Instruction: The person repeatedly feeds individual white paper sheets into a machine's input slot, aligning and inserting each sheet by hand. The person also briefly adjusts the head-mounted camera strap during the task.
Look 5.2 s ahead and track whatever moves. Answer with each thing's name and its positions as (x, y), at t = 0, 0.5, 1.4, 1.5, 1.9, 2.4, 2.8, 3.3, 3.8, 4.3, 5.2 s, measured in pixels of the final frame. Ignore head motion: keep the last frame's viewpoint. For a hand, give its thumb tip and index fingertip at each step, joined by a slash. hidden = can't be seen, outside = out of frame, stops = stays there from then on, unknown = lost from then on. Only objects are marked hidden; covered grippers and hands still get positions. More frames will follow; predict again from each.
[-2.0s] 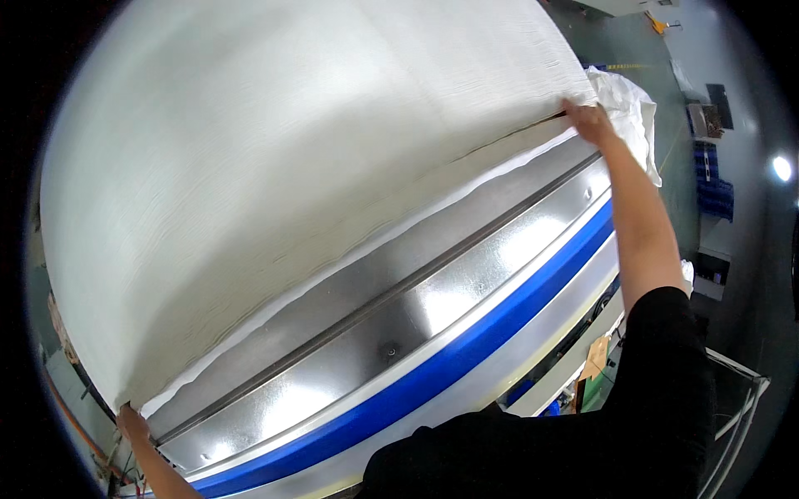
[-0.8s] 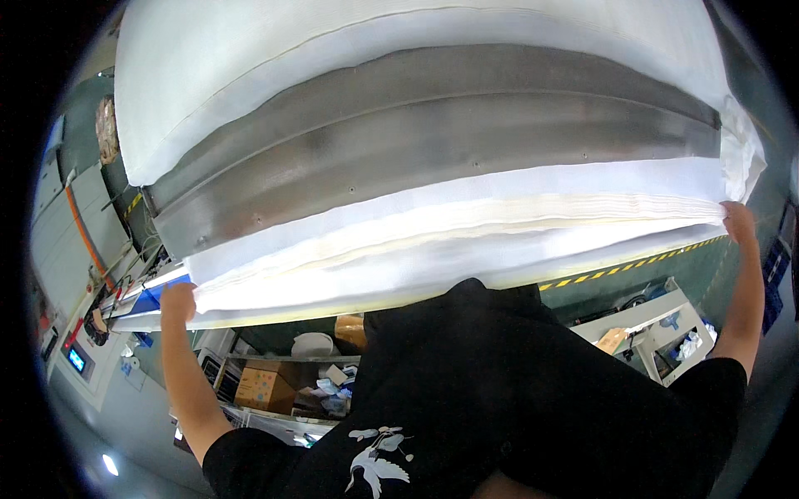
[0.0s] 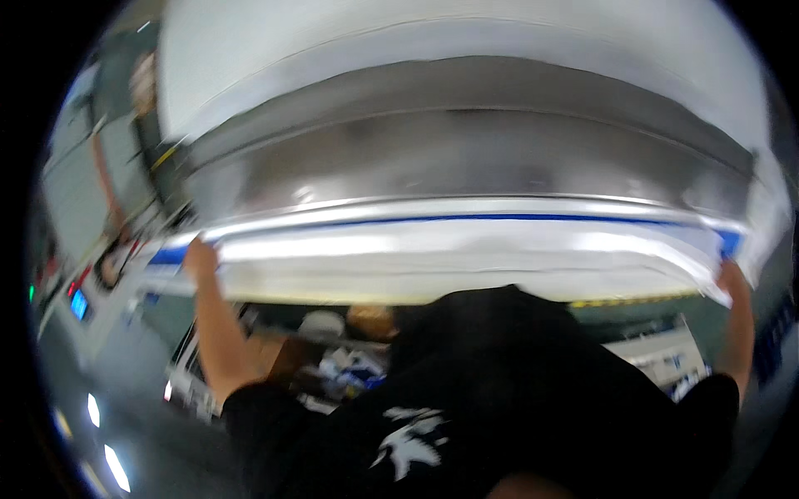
long bundle of folded white paper: (468, 252) (499, 239) (117, 260) (117, 260) (117, 260) (117, 260) (117, 260) (117, 260) (117, 260) hidden hidden
long bundle of folded white paper: hidden hidden hidden hidden hidden hidden (398, 38) (395, 40) (445, 72) (501, 68) (507, 98)
left hand: (209, 246)/(201, 246) (233, 215)/(229, 209) (241, 137)/(228, 129) (243, 138)/(230, 129) (245, 139)/(230, 129) (193, 128)/(173, 122) (200, 127)/(184, 116) (203, 128)/(191, 121) (194, 154)/(191, 123) (182, 139)/(182, 132) (143, 167)/(148, 154)
right hand: (720, 276)/(720, 267) (675, 258)/(677, 239) (362, 95)/(373, 87) (271, 91)/(281, 83) (190, 96)/(196, 88) (192, 88)/(198, 82) (192, 87)/(198, 80) (189, 89)/(195, 83) (429, 25)/(461, 36) (720, 99)/(719, 119) (787, 190)/(785, 173)

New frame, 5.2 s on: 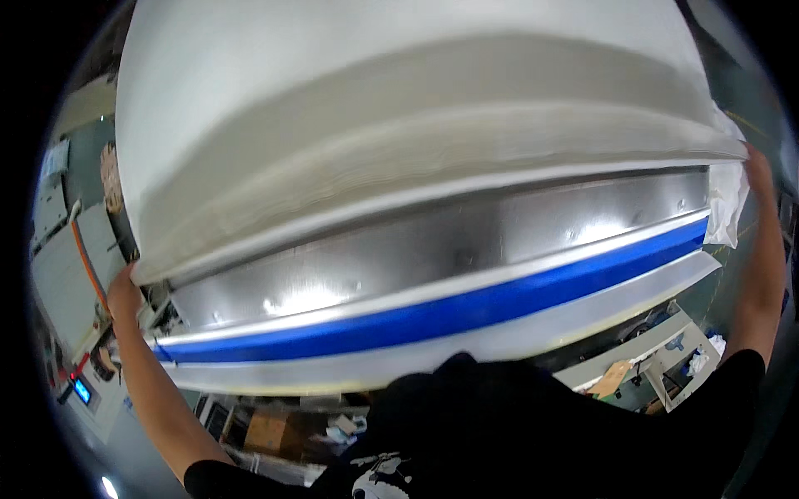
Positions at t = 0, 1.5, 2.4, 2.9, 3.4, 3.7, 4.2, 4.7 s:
long bundle of folded white paper: (443, 162) (458, 299) (322, 333) stops
long bundle of folded white paper: hidden hidden hidden hidden hidden hidden (203, 200) (223, 200)
left hand: (128, 279)/(130, 265) (203, 312)/(197, 306) (210, 270)/(192, 266) (210, 257)/(196, 250) (212, 257)/(197, 249) (170, 252)/(152, 248) (168, 240)/(154, 233) (172, 253)/(164, 247)
right hand: (746, 157)/(741, 139) (685, 270)/(685, 263) (588, 226)/(594, 224) (182, 221)/(190, 212) (153, 216)/(157, 207) (153, 211)/(157, 204) (152, 208)/(155, 197) (159, 233)/(166, 225)

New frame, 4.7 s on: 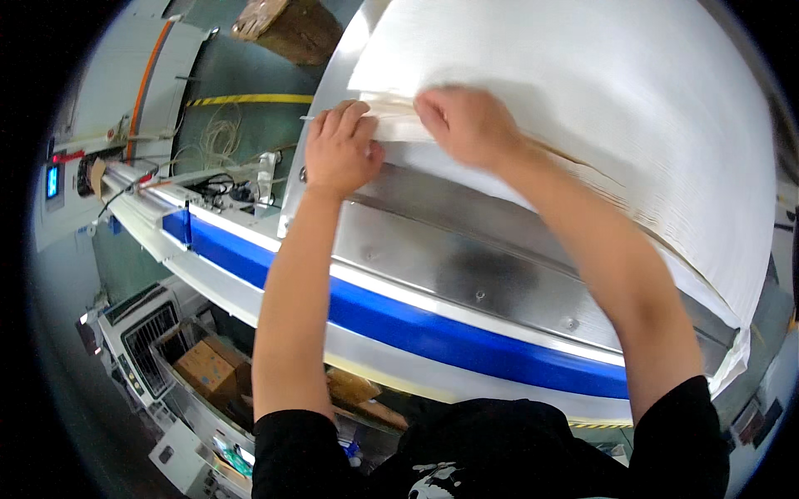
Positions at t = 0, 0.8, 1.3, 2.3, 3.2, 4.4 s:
long bundle of folded white paper: (562, 181) (639, 240) (626, 251) (596, 233) (607, 230) (576, 376)
left hand: (372, 141)/(372, 123) (303, 110)/(299, 108) (276, 122)/(277, 118) (332, 131)/(337, 123) (335, 124)/(337, 124) (269, 276)/(266, 273)
right hand: (424, 110)/(429, 112) (729, 297)/(721, 311) (729, 326)/(729, 320) (726, 335)/(730, 326) (729, 328)/(732, 322) (703, 404)/(702, 398)

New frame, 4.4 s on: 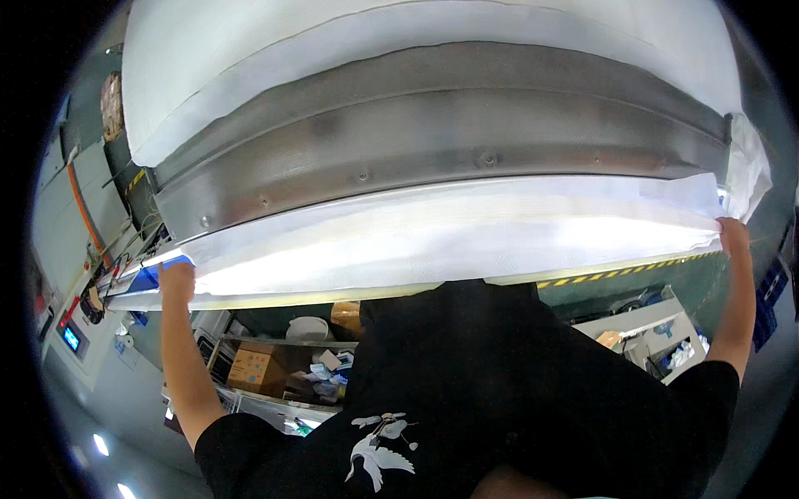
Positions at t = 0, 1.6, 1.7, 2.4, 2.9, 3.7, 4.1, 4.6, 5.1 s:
long bundle of folded white paper: (456, 231) (377, 243) (377, 243) (377, 243) (377, 243) (377, 243) (377, 243) (377, 243) hidden
long bundle of folded white paper: hidden hidden hidden hidden hidden (297, 51) (301, 51) (392, 51) (431, 52)
left hand: (187, 274)/(188, 273) (226, 235)/(221, 229) (226, 232)/(220, 225) (216, 150)/(200, 143) (217, 151)/(202, 142) (167, 144)/(149, 134) (167, 140)/(151, 132) (168, 169)/(161, 152) (164, 151)/(163, 146)
right hand: (724, 230)/(720, 221) (627, 244)/(627, 231) (626, 242)/(628, 232) (255, 104)/(266, 95) (158, 115)/(165, 105) (159, 109)/(167, 99) (160, 109)/(165, 101) (209, 105)/(224, 95) (655, 45)/(658, 71)

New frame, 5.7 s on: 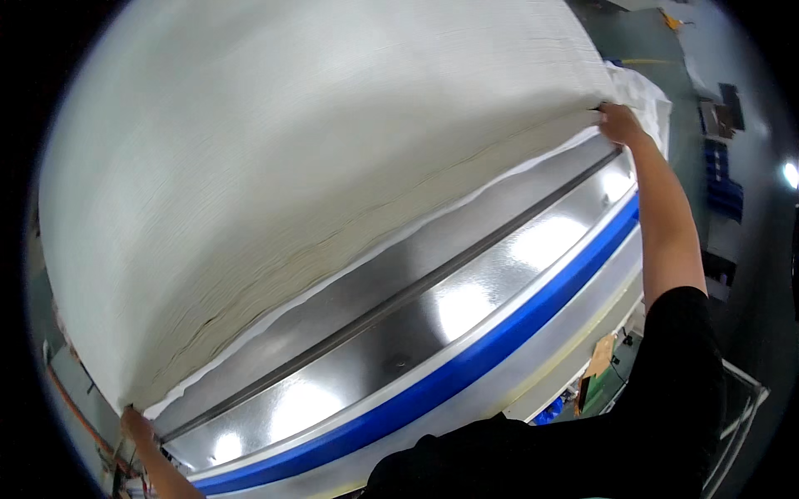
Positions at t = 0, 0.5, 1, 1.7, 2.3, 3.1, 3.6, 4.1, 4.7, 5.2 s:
long bundle of folded white paper: (356, 231) (309, 302) (410, 407) (380, 423) hidden hidden hidden hidden hidden hidden
left hand: (135, 413)/(132, 407) (121, 436)/(116, 420) (210, 495)/(211, 490) (205, 485)/(202, 484) (225, 466)/(218, 462) (400, 439)/(394, 432) (359, 465)/(352, 460) (366, 443)/(363, 438) (360, 442)/(356, 435) (366, 442)/(362, 435)
right hand: (606, 116)/(601, 112) (650, 113)/(639, 99) (660, 213)/(649, 204) (636, 229)/(635, 227) (589, 265)/(589, 252) (459, 397)/(457, 385) (403, 454)/(403, 440) (410, 359)/(417, 344) (383, 376)/(389, 363) (408, 343)/(409, 327)

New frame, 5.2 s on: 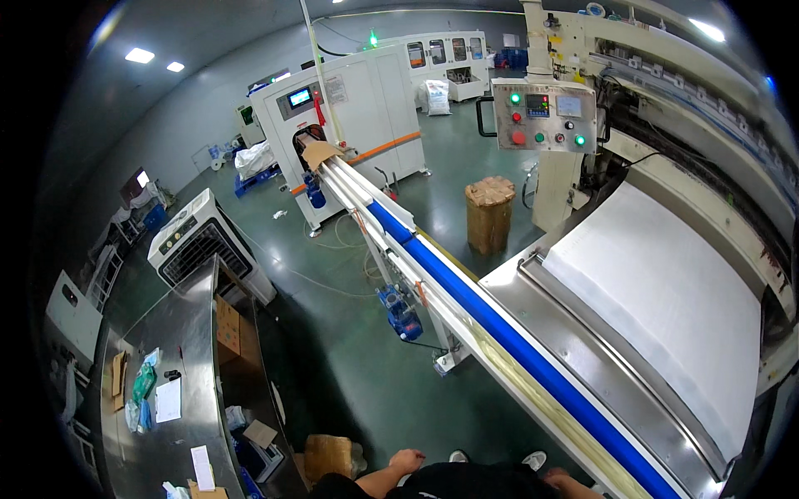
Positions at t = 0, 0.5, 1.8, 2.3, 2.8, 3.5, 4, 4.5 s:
left hand: (422, 459)/(424, 457) (428, 452)/(430, 449) (424, 458)/(427, 454) (427, 455)/(428, 456) (428, 460)/(426, 461) (425, 461)/(426, 458) (476, 446)/(475, 443) (456, 408)/(451, 396)
right hand: (537, 482)/(544, 481) (531, 475)/(534, 477) (532, 479)/(536, 481) (536, 477)/(540, 479) (536, 478)/(539, 478) (515, 457)/(515, 455) (566, 435)/(562, 433) (594, 425)/(591, 425)

